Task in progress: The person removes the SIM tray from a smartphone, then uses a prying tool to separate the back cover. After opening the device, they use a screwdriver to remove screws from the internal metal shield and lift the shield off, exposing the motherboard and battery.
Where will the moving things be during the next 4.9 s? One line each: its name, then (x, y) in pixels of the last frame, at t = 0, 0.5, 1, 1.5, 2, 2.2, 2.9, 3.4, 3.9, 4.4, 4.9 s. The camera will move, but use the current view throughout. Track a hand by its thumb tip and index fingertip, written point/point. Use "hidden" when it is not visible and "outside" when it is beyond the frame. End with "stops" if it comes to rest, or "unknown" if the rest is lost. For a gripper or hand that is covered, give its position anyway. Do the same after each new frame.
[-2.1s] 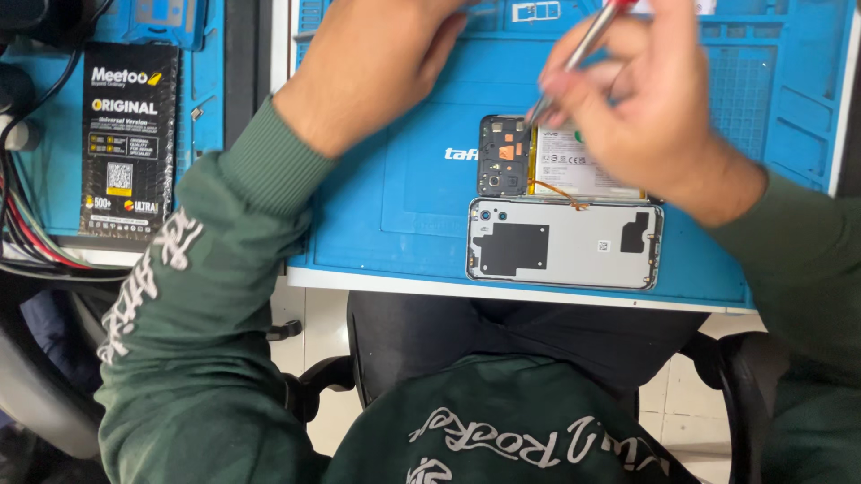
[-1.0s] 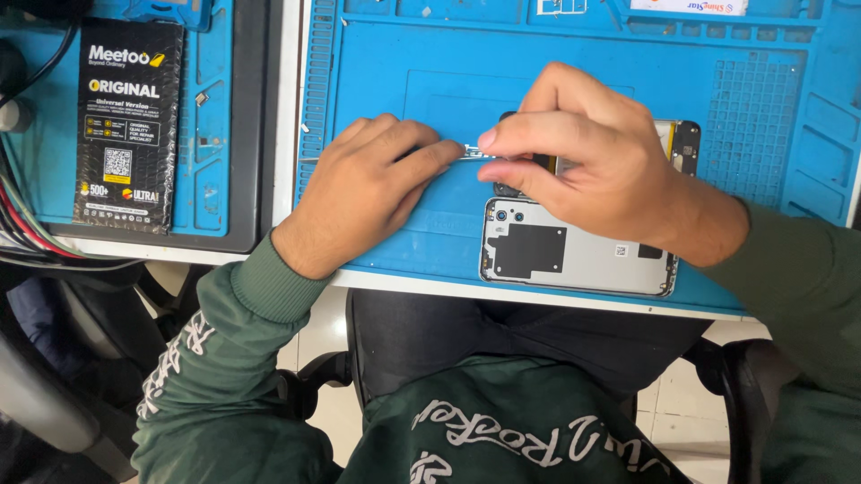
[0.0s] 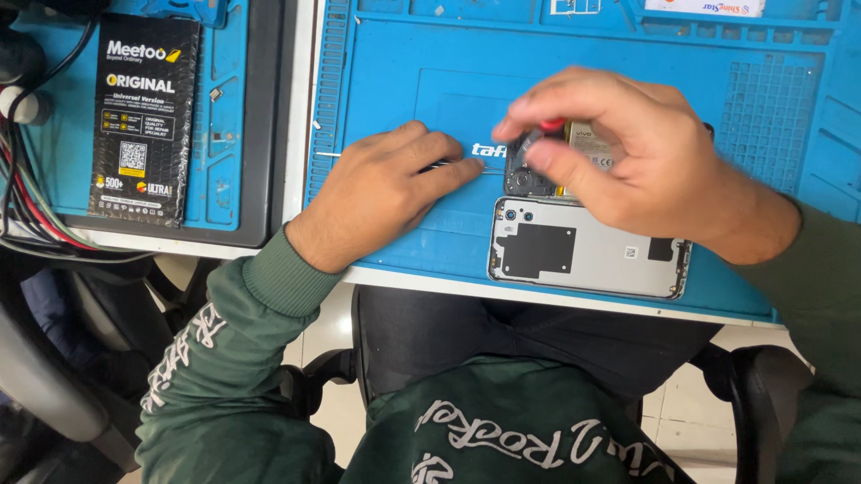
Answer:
silver screwdriver with red cap: (541, 136) (543, 146) (533, 140) (567, 91) (540, 139) (536, 154) (509, 186) (510, 180) (533, 170) (534, 163) (536, 160)
metal tweezers: (412, 164) (411, 164) (409, 166) (408, 164) (409, 165) (409, 164) (426, 91) outside (430, 97) (412, 192) (413, 191)
left hand: (447, 186)/(478, 166) (449, 193)/(480, 165) (447, 189)/(481, 168) (446, 185)/(478, 168) (446, 183)/(477, 166) (446, 181)/(475, 163) (460, 103)/(482, 83) (522, 5)/outside (451, 145)/(463, 126) (459, 217)/(491, 188) (459, 216)/(491, 187)
right hand: (537, 154)/(527, 122) (534, 148)/(518, 125) (531, 165)/(518, 116) (546, 128)/(559, 36) (536, 158)/(525, 98) (536, 165)/(518, 114) (504, 200)/(500, 183) (513, 195)/(490, 169) (539, 175)/(511, 157) (538, 169)/(519, 144) (538, 173)/(518, 148)

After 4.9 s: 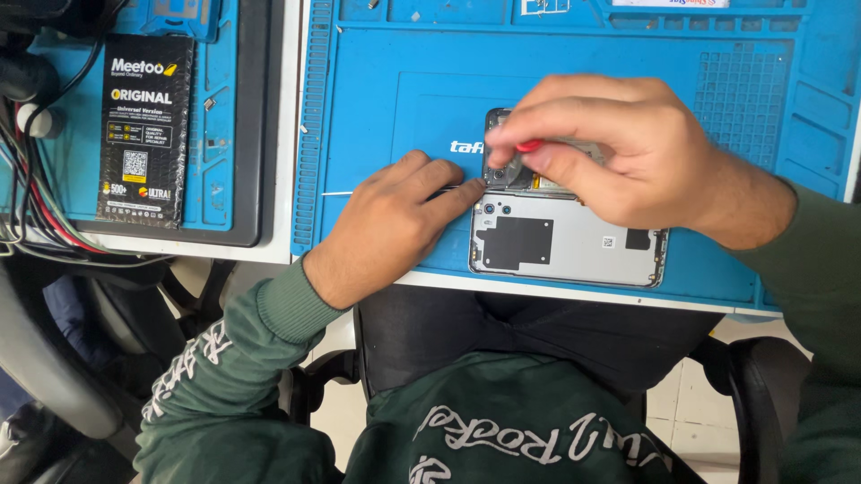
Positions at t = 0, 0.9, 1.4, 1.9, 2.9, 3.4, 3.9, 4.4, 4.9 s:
silver screwdriver with red cap: (519, 153) (566, 84) (633, 11) (595, 39) (524, 128) (499, 151) (501, 152) (511, 141) (505, 140)
metal tweezers: (404, 190) (405, 192) (405, 18) (401, 72) (393, 181) stops
left hand: (450, 212)/(480, 183) (447, 208)/(482, 183) (481, 21)/(503, 6) unknown
right hand: (523, 166)/(500, 141) (566, 99)/(580, 52) outside (611, 15)/outside (503, 149)/(519, 89) (489, 182)/(499, 129) (495, 170)/(491, 126) (510, 159)/(497, 122) (498, 178)/(492, 122)

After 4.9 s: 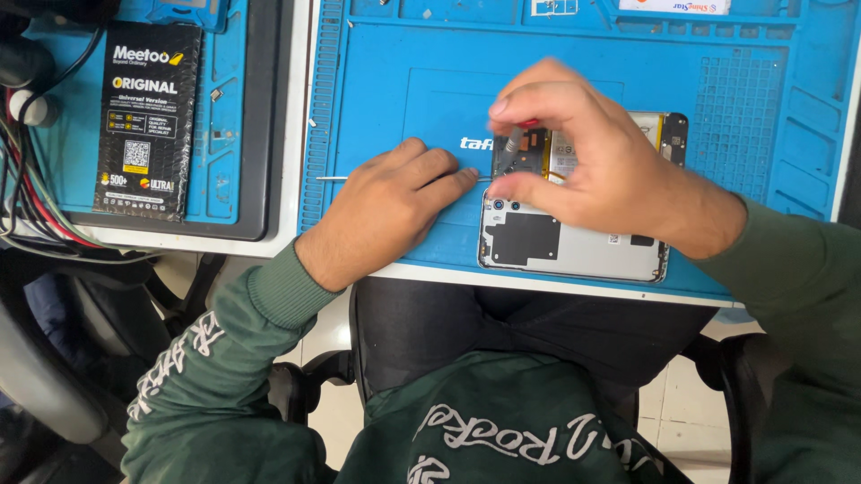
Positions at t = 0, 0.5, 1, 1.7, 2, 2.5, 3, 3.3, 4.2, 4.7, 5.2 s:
silver screwdriver with red cap: (515, 138) (520, 146) (528, 136) (571, 91) (671, 107) (760, 121) (697, 79) stops
metal tweezers: (402, 179) (404, 183) (404, 185) (405, 181) (425, 21) (380, 19) (448, 86) (457, 73) (487, 121) (496, 125) (468, 126)
black motherboard shield: (519, 152) (519, 152) (519, 152) (519, 152) (519, 152) (519, 152) (519, 152) (519, 152) (511, 166) (491, 198) (487, 210)
left hand: (444, 201)/(470, 177) (444, 200)/(470, 178) (445, 202)/(472, 178) (446, 192)/(472, 172) (496, 29)/(508, 17) (436, 40)/(464, 16) (446, 89)/(467, 67) (460, 80)/(477, 51) (478, 134)/(515, 125) (498, 132)/(518, 132) (456, 252)/(480, 146)
right hand: (504, 178)/(501, 122) (512, 166)/(499, 121) (525, 151)/(509, 105) (575, 116)/(597, 45) (723, 10)/(729, 25) (698, 81)/(708, 49) (579, 144)/(565, 144) (575, 147)/(567, 145) (563, 163)/(569, 158) (560, 151)/(561, 155) (576, 131)/(584, 115)

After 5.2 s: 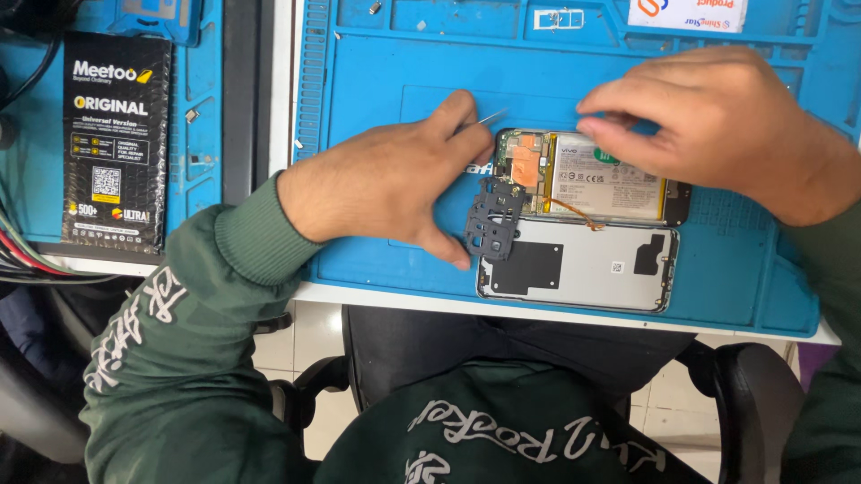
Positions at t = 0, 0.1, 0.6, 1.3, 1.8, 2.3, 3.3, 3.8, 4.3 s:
metal tweezers: (471, 128) (476, 133) (493, 130) (416, 22) (381, 85) (382, 77) (372, 92) (326, 88) (281, 83)
black motherboard shield: (494, 219) (497, 218) (510, 208) (447, 111) stops
opened smartphone body with battery: (592, 176) (592, 176) (592, 176) (592, 176) (592, 176) (592, 176) (592, 176) (601, 149) (619, 117)
left hand: (460, 262)/(484, 150) (460, 261)/(486, 154) (466, 253)/(534, 161) (445, 151)/(440, 50) (441, 12)/(473, 6) (432, 17)/(468, 13) outside/(427, 16) (404, 20)/(414, 13) (422, 64)/(440, 9)
right hand: (588, 133)/(596, 116) (590, 125)/(597, 108) (600, 93)/(601, 69) (596, 128)/(595, 106) (567, 172)/(563, 156) (571, 199)/(574, 188) (647, 115)/(642, 91) (625, 174)/(628, 96) (644, 113)/(643, 57)

